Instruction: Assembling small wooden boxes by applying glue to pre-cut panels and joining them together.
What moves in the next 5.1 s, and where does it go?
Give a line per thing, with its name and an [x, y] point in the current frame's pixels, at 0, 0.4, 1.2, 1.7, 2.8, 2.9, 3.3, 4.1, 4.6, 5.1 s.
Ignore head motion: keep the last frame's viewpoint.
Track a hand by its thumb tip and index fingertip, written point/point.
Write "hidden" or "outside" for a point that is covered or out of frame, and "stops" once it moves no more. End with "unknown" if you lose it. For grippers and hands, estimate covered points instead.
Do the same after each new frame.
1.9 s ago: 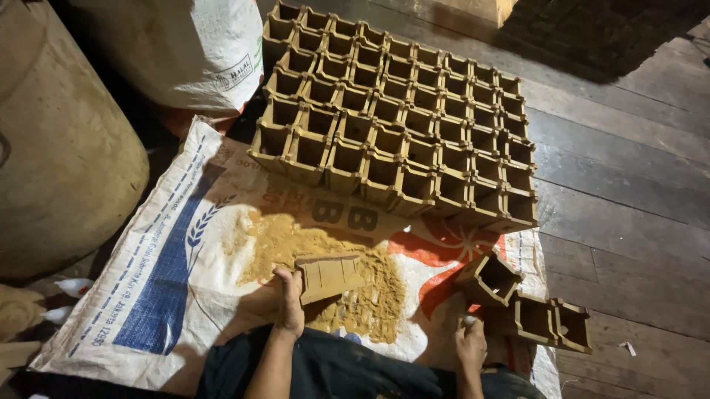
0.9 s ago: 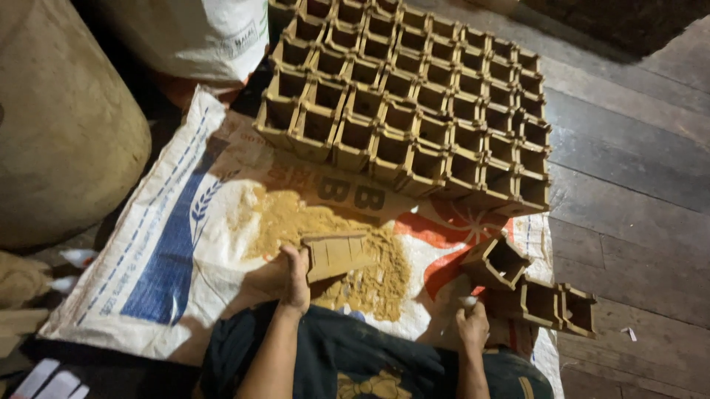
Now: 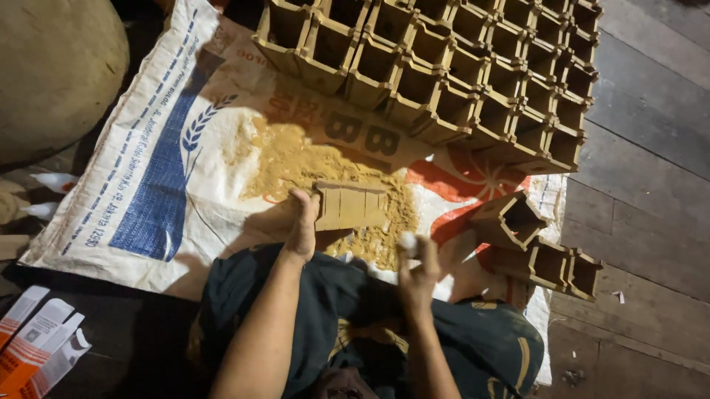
small white glue bottle: [408, 243] [418, 248] [347, 251] [342, 250] stops
left hand: [297, 180]/[329, 179] [308, 186]/[319, 183] [313, 189]/[326, 184] [302, 193]/[327, 188] [301, 192]/[333, 181] [304, 190]/[334, 180] [306, 192]/[344, 186] [306, 194]/[337, 186] [312, 196]/[339, 192] [313, 199]/[340, 196]
right hand: [401, 245]/[415, 237] [408, 249]/[425, 241] [346, 254]/[350, 245] [346, 254]/[347, 245] stops

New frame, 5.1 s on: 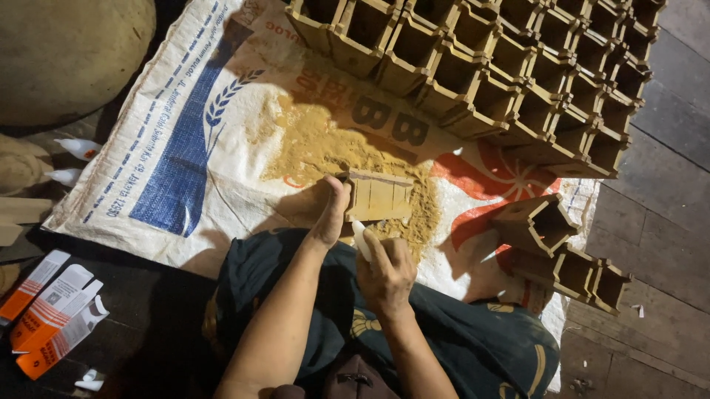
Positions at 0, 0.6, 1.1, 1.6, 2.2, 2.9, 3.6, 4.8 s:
small wooden box with grooved sides: [378, 197] [377, 197] [383, 196] [375, 192] [371, 189] [367, 186] [372, 192] [374, 194]
small white glue bottle: [362, 238] [394, 230] [572, 220] outside [378, 229] [349, 237] [367, 238] [366, 239]
left hand: [336, 183]/[363, 182] [332, 176]/[354, 194] [357, 174]/[383, 171] [346, 167]/[368, 172] [330, 163]/[351, 156] [323, 178]/[336, 171] [330, 176]/[349, 166] [330, 171]/[348, 167]
right hand: [367, 245]/[365, 235] [387, 234]/[394, 225] [587, 221]/[565, 198] outside [373, 241]/[386, 225] [340, 246]/[353, 241] [363, 245]/[372, 234] [367, 244]/[373, 235]

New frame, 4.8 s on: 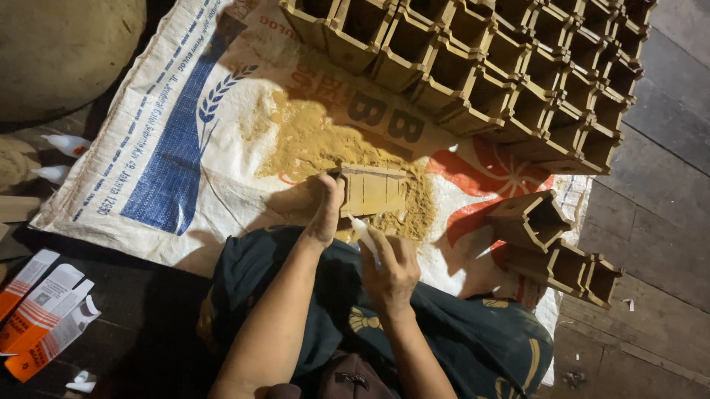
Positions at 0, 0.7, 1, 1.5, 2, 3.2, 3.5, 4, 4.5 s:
small white glue bottle: [364, 235] [359, 234] [361, 233] [372, 234] [382, 234] [402, 231] [406, 232] [415, 231] [473, 232]
right hand: [365, 240]/[371, 232] [362, 238]/[363, 230] [362, 238]/[364, 231] [373, 237]/[375, 230] [382, 236]/[385, 228] [400, 235]/[405, 228] [406, 233]/[410, 227] [413, 231]/[419, 226] [462, 235]/[481, 233]

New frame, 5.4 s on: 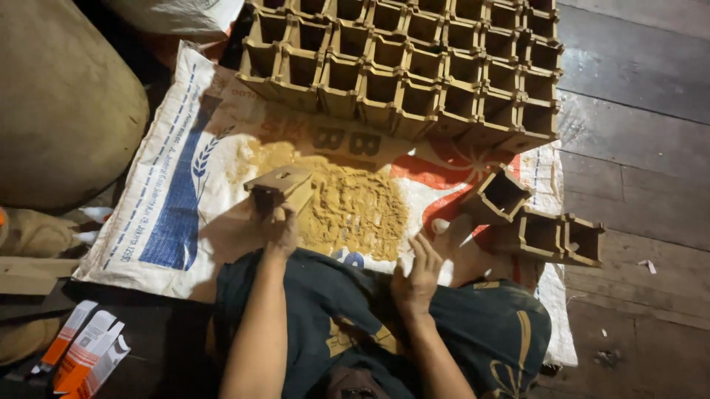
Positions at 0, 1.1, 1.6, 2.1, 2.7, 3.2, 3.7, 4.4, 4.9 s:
small wooden box with grooved sides: [280, 191] [362, 247] [358, 241] [289, 200] [318, 202] [331, 209] [333, 208] [333, 208] [328, 206]
left hand: [305, 218]/[294, 194] [285, 218]/[345, 239] [347, 238]/[345, 227] [266, 193]/[271, 189] [294, 196]/[300, 204] [308, 201]/[316, 210] [312, 197]/[314, 215] [311, 194]/[312, 212] [305, 193]/[311, 207]
right hand: [400, 260]/[411, 238] [380, 243]/[382, 247] [409, 228]/[389, 248] [370, 216]/[376, 205] [370, 209]/[372, 206] [354, 225]/[356, 218] [357, 221]/[365, 214] [362, 219]/[369, 209] [387, 240]/[377, 218]

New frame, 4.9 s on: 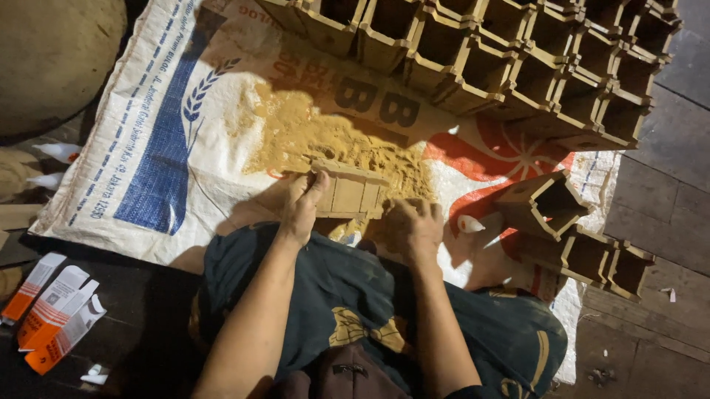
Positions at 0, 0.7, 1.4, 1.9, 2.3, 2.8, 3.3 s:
left hand: [324, 172]/[329, 189] [336, 181]/[335, 199] [329, 180]/[335, 183] [317, 170]/[321, 163] [327, 173]/[338, 176] stops
right hand: [404, 228]/[398, 204] [369, 230]/[389, 216] [403, 198]/[405, 191] [392, 212]/[395, 209] [370, 227]/[391, 213] [368, 223]/[399, 208] [364, 224]/[393, 210]

